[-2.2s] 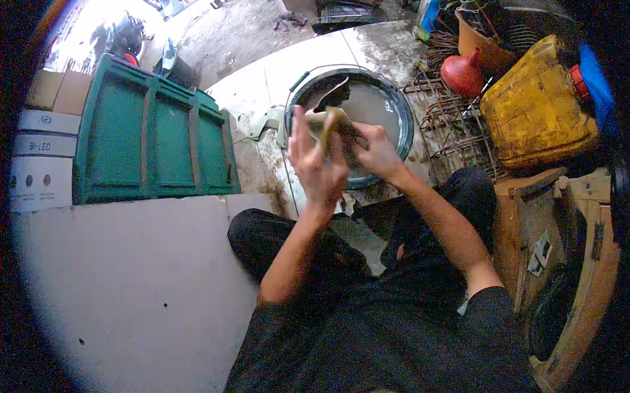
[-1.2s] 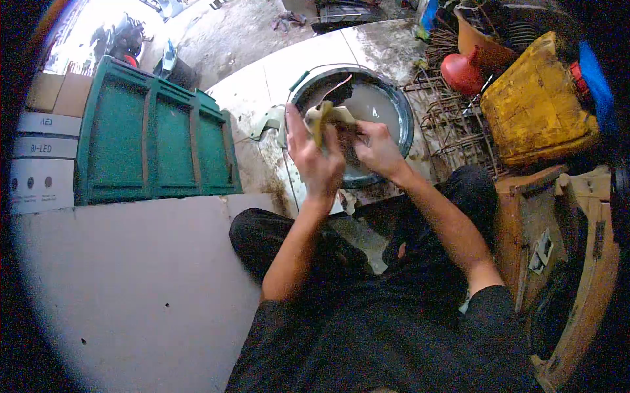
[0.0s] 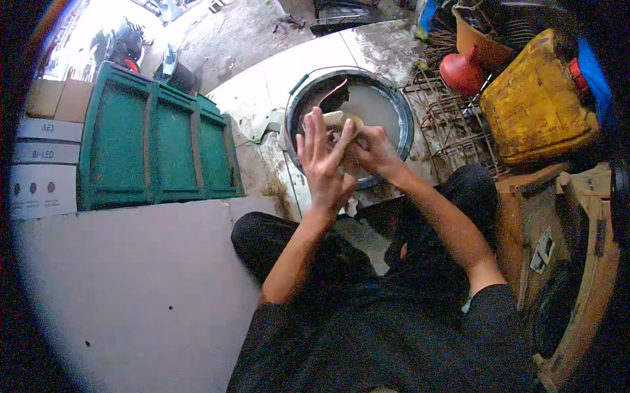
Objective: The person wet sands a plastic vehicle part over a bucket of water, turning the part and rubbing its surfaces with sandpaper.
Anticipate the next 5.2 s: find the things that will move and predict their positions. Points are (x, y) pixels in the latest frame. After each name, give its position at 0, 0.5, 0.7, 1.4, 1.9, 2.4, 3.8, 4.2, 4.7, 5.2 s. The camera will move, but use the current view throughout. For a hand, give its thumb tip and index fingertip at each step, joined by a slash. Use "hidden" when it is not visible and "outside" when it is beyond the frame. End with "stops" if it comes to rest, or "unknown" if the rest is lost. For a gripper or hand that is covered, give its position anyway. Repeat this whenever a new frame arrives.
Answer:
beige plastic vehicle panel: (335, 132) (342, 129) (345, 120) (350, 105) (348, 104) (344, 110) (338, 127) (347, 116) (350, 118) (344, 120)
folded yellowish sandpaper: (351, 125) (333, 121) (330, 110) (361, 116) (364, 118) (328, 118) (318, 123) (332, 123) (345, 139) (357, 153)
left hand: (342, 141)/(345, 119) (339, 127)/(330, 105) (336, 121)/(336, 96) (345, 124)/(371, 103) (354, 122)/(363, 99) (323, 121)/(324, 92) (321, 129)/(322, 126) (338, 134)/(329, 119) (349, 147)/(331, 131) (368, 169)/(356, 146)
right hand: (344, 141)/(337, 128) (346, 127)/(341, 119) (343, 139)/(346, 114) (358, 130)/(355, 123) (355, 132)/(353, 122) (348, 122)/(351, 129) (343, 131)/(346, 123) (357, 126)/(358, 119) (364, 129)/(357, 111) (356, 121)/(355, 119)

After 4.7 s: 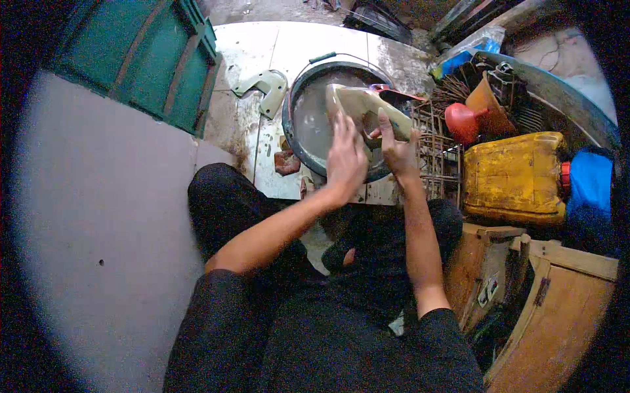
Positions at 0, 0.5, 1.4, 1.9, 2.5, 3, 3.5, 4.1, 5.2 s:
beige plastic vehicle panel: (368, 113) (366, 113) (367, 114) (367, 125) (358, 122) (343, 124) (365, 124) (364, 120) (363, 125)
folded yellowish sandpaper: (359, 129) (361, 148) hidden hidden hidden hidden hidden hidden hidden
left hand: (356, 139)/(345, 117) (366, 168)/(362, 141) (345, 118)/(335, 108) (346, 105)/(345, 93) (350, 107)/(349, 91) (330, 107)/(326, 97) (354, 100)/(351, 88) (354, 106)/(347, 88) (336, 109)/(332, 100)
right hand: (376, 130)/(378, 111) (378, 119)/(376, 117) (373, 125)/(374, 112) (378, 139)/(370, 126) (357, 112)/(362, 124) (347, 119)/(346, 125) (367, 116)/(358, 100) (368, 129)/(366, 112) (389, 119)/(386, 126)

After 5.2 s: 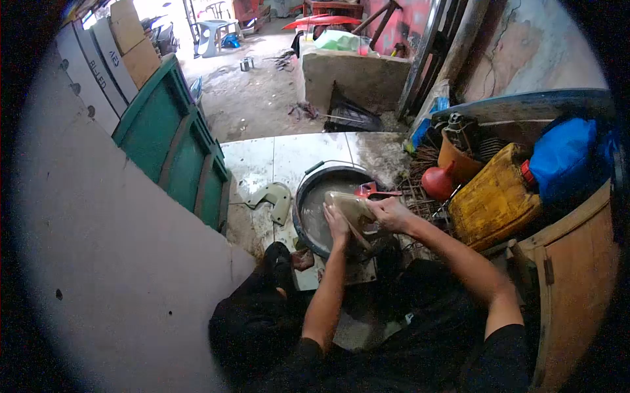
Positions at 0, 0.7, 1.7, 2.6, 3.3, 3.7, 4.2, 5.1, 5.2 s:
folded yellowish sandpaper: hidden (367, 204) hidden hidden hidden hidden hidden (353, 218) (353, 219)
left hand: (332, 206)/(329, 200) (362, 201)/(356, 184) (363, 200)/(347, 192) (349, 205)/(336, 214) (361, 223)/(348, 226) (365, 209)/(347, 200) (368, 228)/(354, 215) (357, 223)/(348, 213) (349, 223)/(343, 214)
right hand: (368, 204)/(369, 209) (375, 205)/(369, 179) (371, 205)/(374, 204) (371, 205)/(375, 207) (367, 199)/(368, 206) (369, 211)/(371, 207) (374, 211)/(375, 204) stops

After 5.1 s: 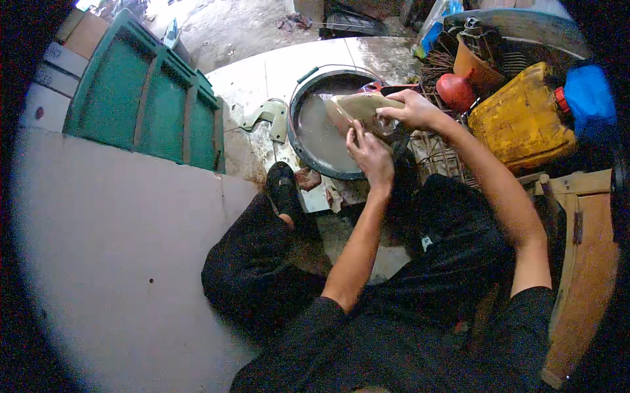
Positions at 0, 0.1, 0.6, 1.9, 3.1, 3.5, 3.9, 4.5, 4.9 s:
folded yellowish sandpaper: (356, 128) (357, 129) (341, 125) (328, 111) (329, 109) (328, 114) (342, 124) (347, 126) (353, 126)
left hand: (363, 134)/(351, 122) (352, 134)/(345, 124) (327, 124)/(321, 119) (333, 114)/(324, 107) (345, 128)/(334, 114) (342, 125)/(332, 113) (344, 135)/(341, 120) (346, 139)/(346, 120) (356, 132)/(347, 112)
right hand: (379, 114)/(377, 107) (381, 114)/(378, 108) (377, 118)/(374, 110) (377, 116)/(378, 110) (374, 118)/(376, 115) (372, 120)/(375, 122) (374, 119)/(379, 120) (380, 119)/(382, 116) (382, 116)/(385, 117)

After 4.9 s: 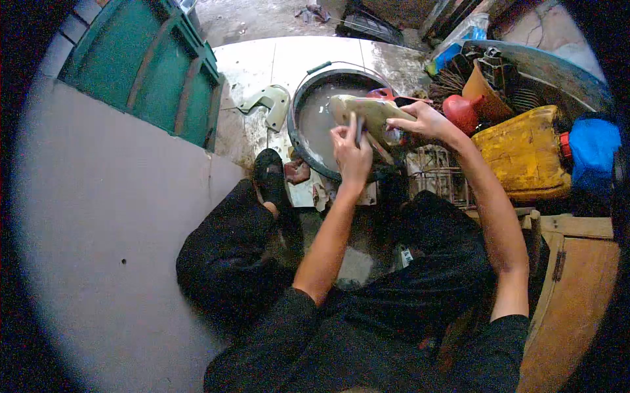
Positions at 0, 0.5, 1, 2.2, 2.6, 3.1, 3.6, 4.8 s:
folded yellowish sandpaper: (357, 128) (344, 115) (348, 123) (348, 97) (349, 96) (349, 129) (350, 128) (357, 141)
left hand: (359, 135)/(354, 112) (354, 127)/(347, 112) (354, 128)/(352, 116) (336, 102)/(339, 98) (343, 104)/(345, 98) (352, 133)/(350, 121) (358, 133)/(353, 121) (360, 142)/(357, 129)
right hand: (390, 124)/(391, 126) (387, 128)/(388, 129) (376, 125)/(392, 138) (374, 134)/(388, 144) (375, 136)/(388, 143) (380, 143)/(387, 143) stops

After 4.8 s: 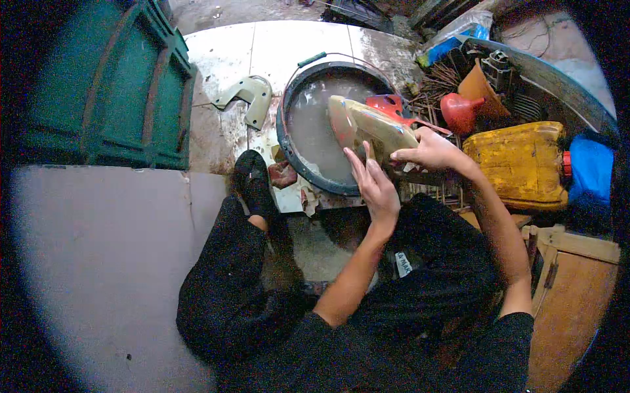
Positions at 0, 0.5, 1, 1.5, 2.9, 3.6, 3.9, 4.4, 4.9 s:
beige plastic vehicle panel: (374, 134) (374, 134) (378, 131) (378, 131) (387, 134) (375, 131) (392, 135) (379, 129) (380, 130)
folded yellowish sandpaper: (363, 152) (359, 150) (368, 146) (360, 140) (354, 101) (364, 149) (363, 94) (374, 153) (358, 128)
left hand: (367, 156)/(362, 138) (369, 155)/(352, 140) (381, 154)/(366, 134) (370, 142)/(362, 123) (351, 111)/(330, 108) (370, 150)/(352, 137) (350, 91)/(331, 87) (382, 156)/(371, 137) (363, 133)/(353, 118)
right hand: (393, 158)/(395, 154) (394, 159)/(397, 154) (399, 160)/(399, 153) (399, 158)/(401, 152) (396, 159)/(399, 153) (394, 156)/(401, 150) (399, 152)/(406, 141) stops

